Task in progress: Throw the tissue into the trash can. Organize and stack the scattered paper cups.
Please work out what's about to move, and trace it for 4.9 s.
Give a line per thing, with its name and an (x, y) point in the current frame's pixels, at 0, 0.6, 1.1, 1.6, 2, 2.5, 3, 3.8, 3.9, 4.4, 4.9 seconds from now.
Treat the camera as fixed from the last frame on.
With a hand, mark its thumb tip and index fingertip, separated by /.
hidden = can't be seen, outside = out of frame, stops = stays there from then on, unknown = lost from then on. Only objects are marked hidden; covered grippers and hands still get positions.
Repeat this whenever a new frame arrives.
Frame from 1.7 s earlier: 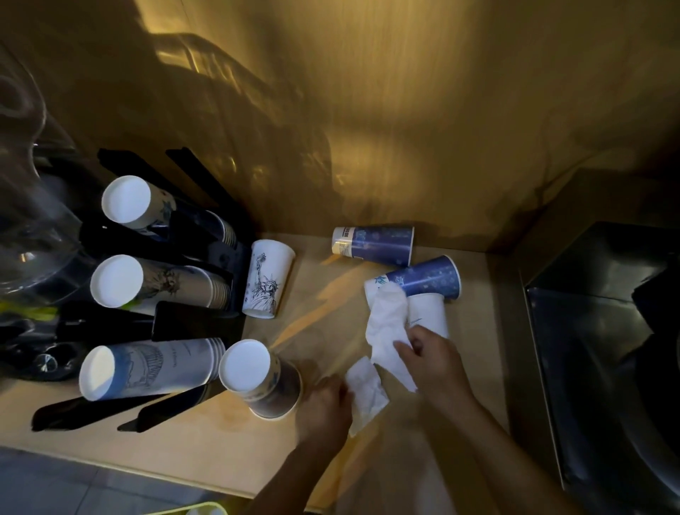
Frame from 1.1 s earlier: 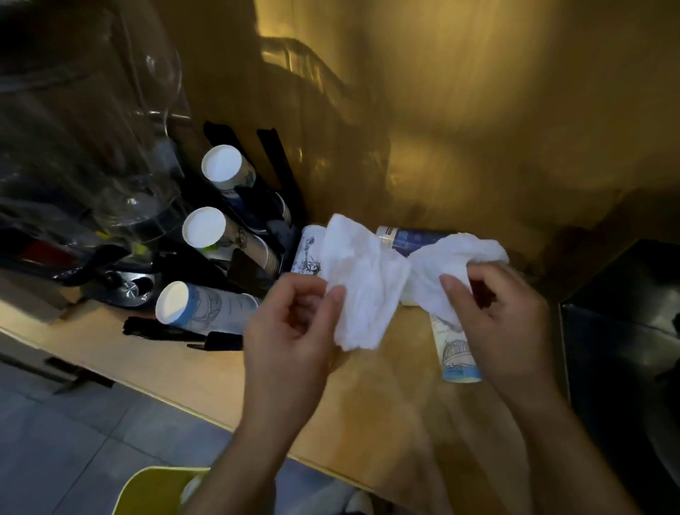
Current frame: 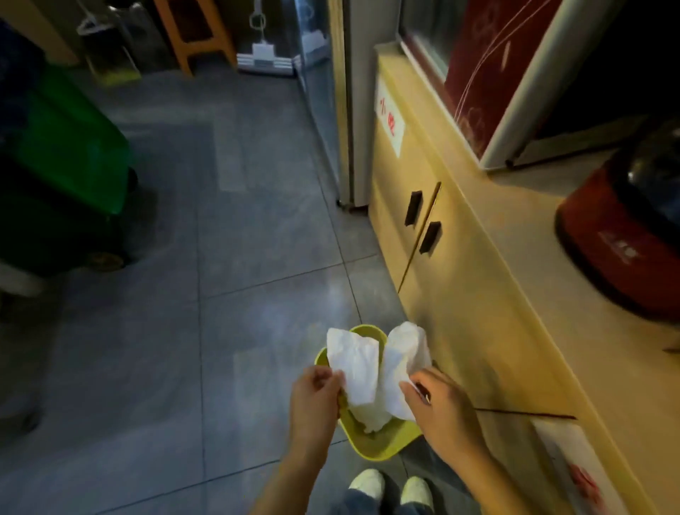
white tissue: (354, 363) (363, 396) (371, 435) hidden hidden hidden hidden hidden hidden hidden hidden
white tissue: (405, 363) (384, 399) (390, 457) hidden hidden hidden hidden hidden hidden hidden hidden
left hand: (338, 374)/(339, 382) (360, 417)/(354, 417) (396, 356)/(387, 339) outside unknown
right hand: (400, 381)/(406, 394) (384, 412)/(390, 411) (434, 365)/(440, 351) outside unknown

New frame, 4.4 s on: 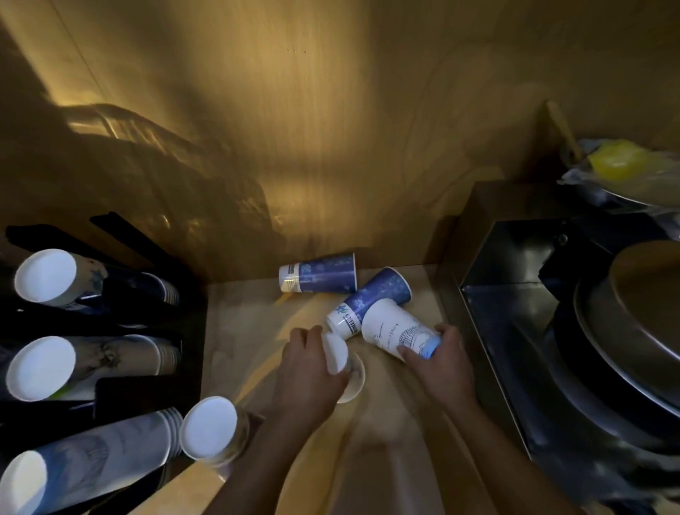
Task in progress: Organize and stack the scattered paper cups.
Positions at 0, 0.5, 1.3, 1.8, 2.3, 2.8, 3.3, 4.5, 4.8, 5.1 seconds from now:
white paper cup with black drawing: (343, 367) (351, 380) (361, 412) hidden hidden hidden hidden hidden hidden hidden
white paper cup with light blue base: (399, 331) (407, 315) (355, 365) (357, 381) (364, 381) stops
dark blue paper cup: (319, 274) (319, 274) (319, 274) (319, 274) (319, 274) (319, 274) (327, 276) (305, 296) (298, 294) (298, 303)
dark blue paper cup: (369, 301) (369, 301) (369, 301) (369, 301) (369, 301) (375, 299) (374, 301) (378, 289) (363, 235) (297, 210)
left hand: (350, 360)/(322, 322) (373, 386)/(344, 345) (374, 404)/(343, 357) (369, 401)/(347, 360) (335, 366)/(316, 329) (302, 280)/(293, 272) (298, 292)/(295, 261) (317, 290)/(307, 261) (313, 288)/(298, 253) (316, 286)/(299, 250)
right hand: (397, 349)/(433, 327) (413, 319)/(443, 268) (348, 375)/(347, 315) (345, 396)/(344, 338) (350, 349)/(351, 313) (348, 325)/(332, 298) (354, 367)/(333, 333) (368, 292)/(375, 255) (376, 239)/(390, 203) (313, 215)/(335, 190)

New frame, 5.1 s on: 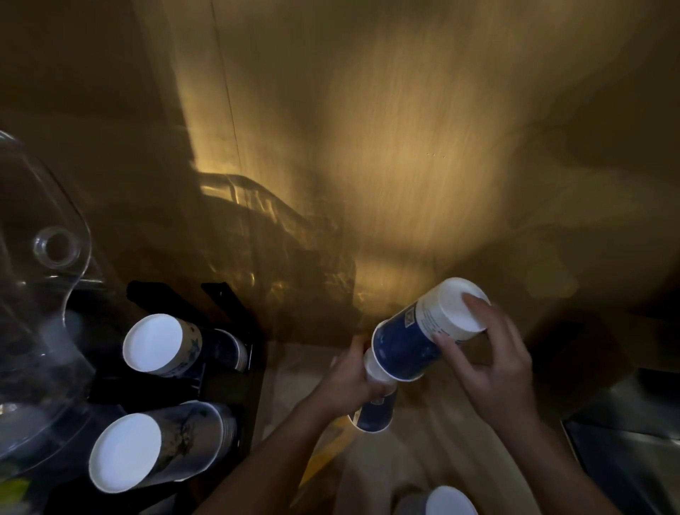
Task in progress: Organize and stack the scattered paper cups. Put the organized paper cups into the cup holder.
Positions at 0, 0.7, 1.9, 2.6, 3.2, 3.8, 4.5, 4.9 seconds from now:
dark blue paper cup: (374, 401) (380, 425) hidden hidden hidden hidden hidden hidden
dark blue paper cup: (427, 330) (383, 385) (409, 446) stops
white illustrated paper cup with blue-green base: hidden hidden hidden (328, 450) (340, 477) (372, 485) (383, 468) (472, 443)
left hand: (399, 388)/(381, 338) (388, 401)/(380, 362) outside outside/(299, 483) outside/(324, 509) outside outside outside/(319, 514)
right hand: (437, 333)/(454, 300) (379, 390)/(387, 361) outside outside/(342, 499) outside (439, 501)/outside (418, 506)/(390, 458) outside/(485, 457)

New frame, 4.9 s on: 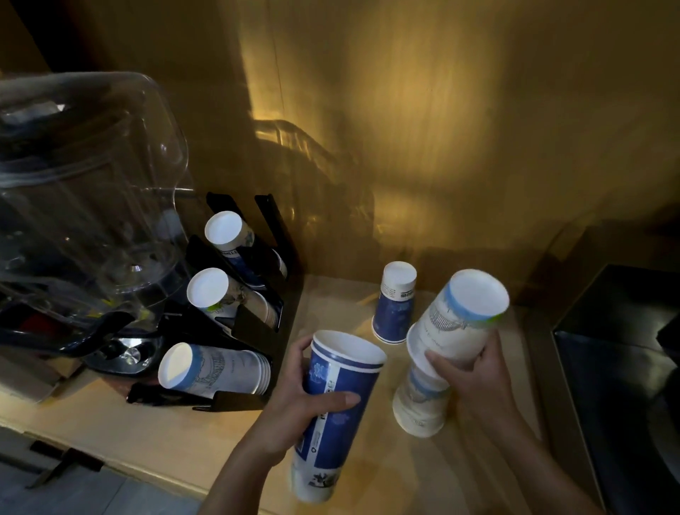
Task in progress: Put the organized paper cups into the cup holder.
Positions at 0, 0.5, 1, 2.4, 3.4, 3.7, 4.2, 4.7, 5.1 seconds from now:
stack of dark blue paper cups: (334, 413) (344, 417) (351, 395) (325, 306) (404, 263) (395, 298) (394, 305) (364, 242) (277, 155)
white illustrated paper cup with blue-green base: (457, 324) (426, 392) stops
left hand: (356, 410)/(329, 336) (366, 384)/(327, 339) (362, 343)/(340, 324) (328, 327)/(323, 308) (388, 250)/(407, 260) (366, 303)/(374, 313) (370, 307)/(380, 309) (336, 251)/(342, 254) (225, 182)/(257, 192)
right hand: (420, 358)/(458, 318) (428, 427)/(437, 396) (421, 350)/(411, 294) (365, 314)/(356, 315) (393, 303)/(408, 264) (393, 324)/(404, 284) (384, 327)/(393, 296) (345, 273)/(358, 241) (258, 206)/(283, 142)

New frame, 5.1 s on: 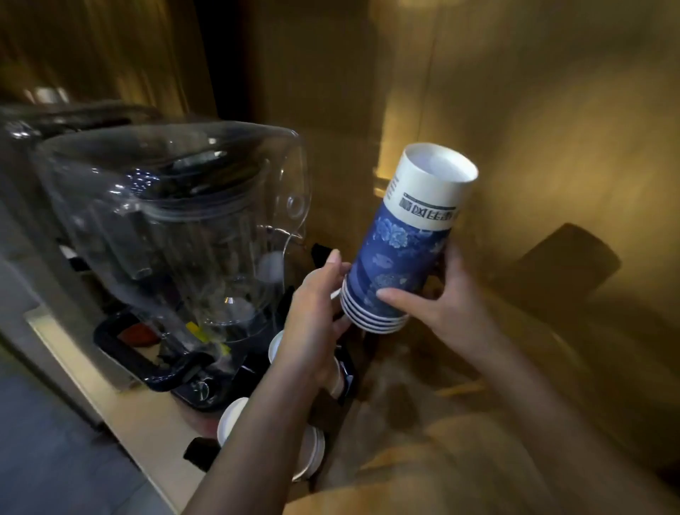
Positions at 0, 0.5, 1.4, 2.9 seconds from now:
stack of dark blue paper cups: (406, 240) (322, 283) (317, 287) (317, 287)
white illustrated paper cup with blue-green base: outside outside outside (348, 305)
left hand: (341, 255)/(369, 269) (313, 240)/(318, 246) (490, 451)/(484, 440) (296, 301)/(309, 303)
right hand: (372, 295)/(414, 224) (306, 295)/(337, 239) (532, 476)/(535, 419) (314, 360)/(369, 287)

